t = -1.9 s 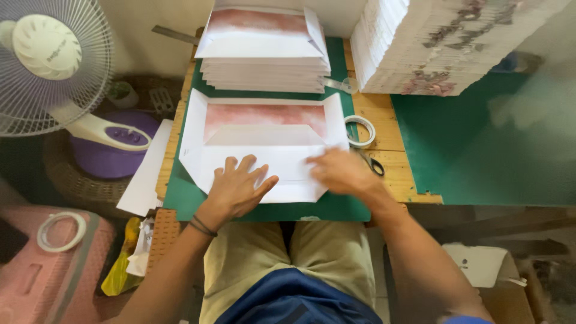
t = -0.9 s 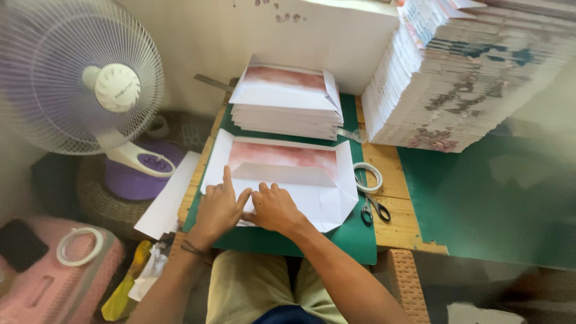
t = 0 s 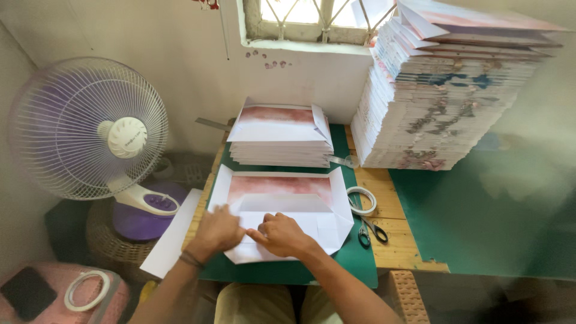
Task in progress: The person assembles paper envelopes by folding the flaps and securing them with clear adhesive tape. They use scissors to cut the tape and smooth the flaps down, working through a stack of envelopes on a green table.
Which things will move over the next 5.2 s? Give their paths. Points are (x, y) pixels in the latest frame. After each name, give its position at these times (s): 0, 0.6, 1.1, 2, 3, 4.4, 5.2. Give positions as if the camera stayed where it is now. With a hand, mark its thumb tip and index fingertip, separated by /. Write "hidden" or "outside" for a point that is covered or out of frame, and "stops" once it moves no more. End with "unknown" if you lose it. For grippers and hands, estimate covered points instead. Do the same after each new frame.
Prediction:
white and pink paper envelope: (281, 211) (278, 211) (278, 209) (394, 210) (428, 221) stops
white and pink paper envelope: (279, 123) (279, 123) (279, 123) (279, 123) (273, 134) (281, 240) (280, 244)
white tape roll: (360, 201) (360, 201) (360, 201) (360, 201) (360, 201) (345, 225) (340, 245)
left hand: (241, 233)/(238, 225) (259, 240)/(244, 216) (275, 234)/(265, 208) (264, 236)/(249, 208) (263, 230)/(253, 209) (273, 263)/(276, 250) (237, 237)/(232, 238)
right hand: (255, 233)/(261, 237) (300, 240)/(309, 222) (285, 240)/(290, 214) (374, 233)/(384, 220) (271, 190)/(282, 160) (373, 224)/(364, 229) (329, 231)/(327, 233)

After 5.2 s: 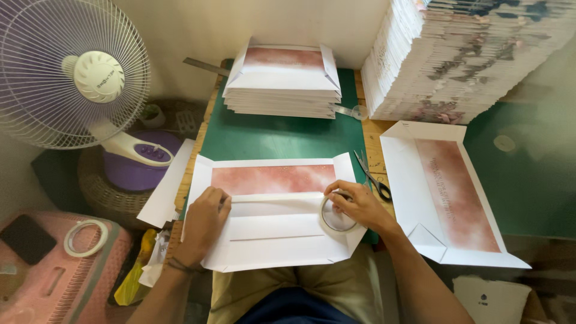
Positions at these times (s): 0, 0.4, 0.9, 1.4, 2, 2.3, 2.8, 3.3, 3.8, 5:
white and pink paper envelope: (273, 212) (277, 211) (267, 208) (258, 209) (259, 212) (258, 212) (257, 207) (266, 164) stops
white tape roll: (339, 212) (357, 209) (334, 216) (299, 163) (296, 216) (298, 221) (302, 214) (320, 194) (300, 198) (320, 197)
black-handled scissors: (372, 179) (372, 179) (372, 179) (364, 187) (325, 206) (359, 184) (365, 187) stops
left hand: (230, 200)/(224, 201) (228, 198)/(211, 186) (321, 208)/(329, 191) (289, 162)/(296, 175) (301, 206)/(299, 200) (302, 210)/(301, 204) (281, 249)/(287, 226) (284, 214)/(278, 190) (245, 198)/(245, 202) (282, 212)/(291, 218)
right hand: (329, 197)/(326, 197) (343, 195)/(336, 193) (336, 203)/(334, 186) (370, 202)/(366, 188) (332, 223)/(334, 207) (361, 200)/(365, 189) (316, 225)/(317, 212) (325, 196)/(321, 193) (312, 200)/(309, 194) (320, 196)/(318, 189)

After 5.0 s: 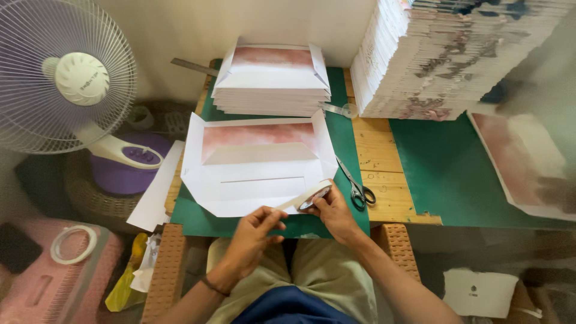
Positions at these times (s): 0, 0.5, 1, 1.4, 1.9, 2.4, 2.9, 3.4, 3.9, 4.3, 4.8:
white and pink paper envelope: (259, 165) (259, 165) (262, 165) (264, 165) (258, 167) (260, 164) (262, 162) (261, 162) (258, 163) (265, 177) (263, 177)
white tape roll: (314, 196) (295, 213) (327, 222) (345, 223) (322, 219) (321, 186) (326, 190) (324, 248) (365, 157) (360, 154) (360, 154)
black-handled scissors: (356, 186) (356, 186) (356, 186) (356, 186) (352, 183) (376, 164) (347, 186) (354, 171) stops
left hand: (277, 213)/(286, 218) (216, 208)/(212, 207) (223, 216)/(211, 213) (233, 210)/(225, 200) (315, 206)/(313, 204) (313, 184)/(307, 202) (316, 185)/(310, 195) (317, 227)/(311, 220) (244, 182)/(221, 153) (251, 199)/(223, 173) (249, 200)/(225, 174)
right hand: (314, 196)/(313, 189) (305, 202)/(301, 193) (317, 207)/(310, 207) (329, 211)/(320, 208) (352, 192)/(354, 188) (381, 182)/(373, 159) (358, 187)/(346, 184) (350, 185)/(358, 180) (353, 164)/(356, 154) (234, 169)/(233, 163) (226, 157)/(227, 156)

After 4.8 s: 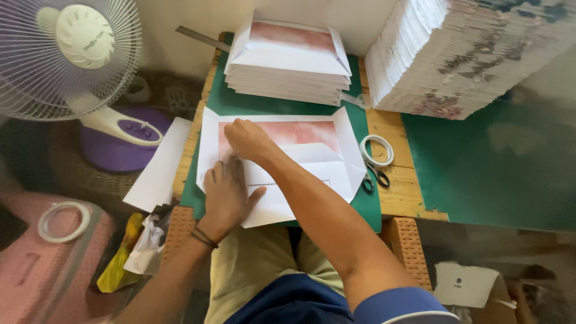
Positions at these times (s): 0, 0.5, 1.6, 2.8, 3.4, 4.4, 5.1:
white and pink paper envelope: (280, 167) (281, 166) (274, 147) stops
white card strip: (158, 167) (158, 167) (158, 167) (158, 167) (162, 170) (149, 153) (275, 164)
left hand: (262, 190)/(239, 161) (254, 185)/(239, 159) (245, 162)/(233, 139) (243, 162)/(231, 139) (216, 146)/(205, 134) (130, 159)/(104, 144) (226, 176)/(228, 159)
right hand: (235, 143)/(236, 141) (253, 138)/(254, 138) (228, 202)/(226, 194) outside (407, 171)/(409, 170) (326, 191)/(321, 183) (331, 178)/(329, 174)

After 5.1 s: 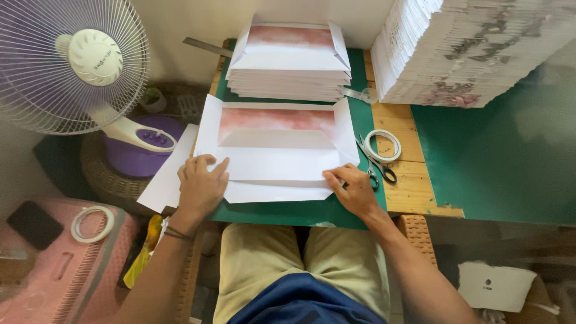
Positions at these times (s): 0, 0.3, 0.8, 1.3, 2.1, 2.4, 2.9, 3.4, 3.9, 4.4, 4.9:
left hand: (226, 177)/(227, 161) (225, 178)/(228, 160) (223, 176)/(225, 159) (223, 176)/(226, 159) (284, 186)/(276, 167) (285, 184)/(275, 168) (244, 174)/(233, 159) (233, 174)/(217, 137) (246, 185)/(235, 163) (259, 174)/(241, 148) (262, 176)/(251, 148)
right hand: (328, 176)/(326, 172) (328, 178)/(332, 168) (328, 178)/(334, 166) (330, 175)/(334, 165) (322, 176)/(320, 159) (343, 164)/(333, 154) (261, 186)/(256, 178) (237, 178)/(255, 180) (266, 162)/(258, 159) (289, 182)/(296, 158) (283, 195)/(288, 162)

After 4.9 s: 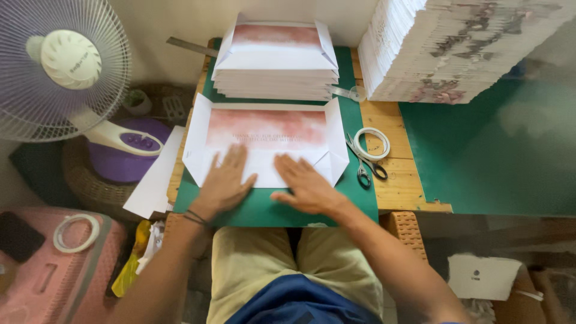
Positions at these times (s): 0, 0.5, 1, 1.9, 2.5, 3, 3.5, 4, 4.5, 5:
white and pink paper envelope: (265, 144) (262, 165) (454, 169) stops
white and pink paper envelope: (276, 45) (276, 45) (276, 45) (274, 44) (263, 157) (270, 152) (261, 161) (273, 187) (275, 191) (278, 193)
white tape roll: (371, 144) (371, 144) (371, 144) (371, 144) (371, 144) (371, 144) (369, 138) (343, 188) stops
left hand: (254, 175)/(242, 146) (252, 186)/(230, 166) (384, 300)/(387, 267) (318, 231)/(320, 210) outside/(437, 317) (221, 187)/(209, 179) (226, 172)/(222, 150) (284, 199)/(294, 195) (230, 184)/(225, 187) (230, 182)/(218, 179)
right hand: (277, 194)/(280, 160) (273, 189)/(281, 167) (432, 174)/(447, 167) (272, 91)/(286, 64) (286, 232)/(276, 211) (326, 185)/(326, 169) (360, 147)/(365, 135) (377, 178)/(364, 188) (339, 176)/(337, 173) (334, 173)/(328, 172)

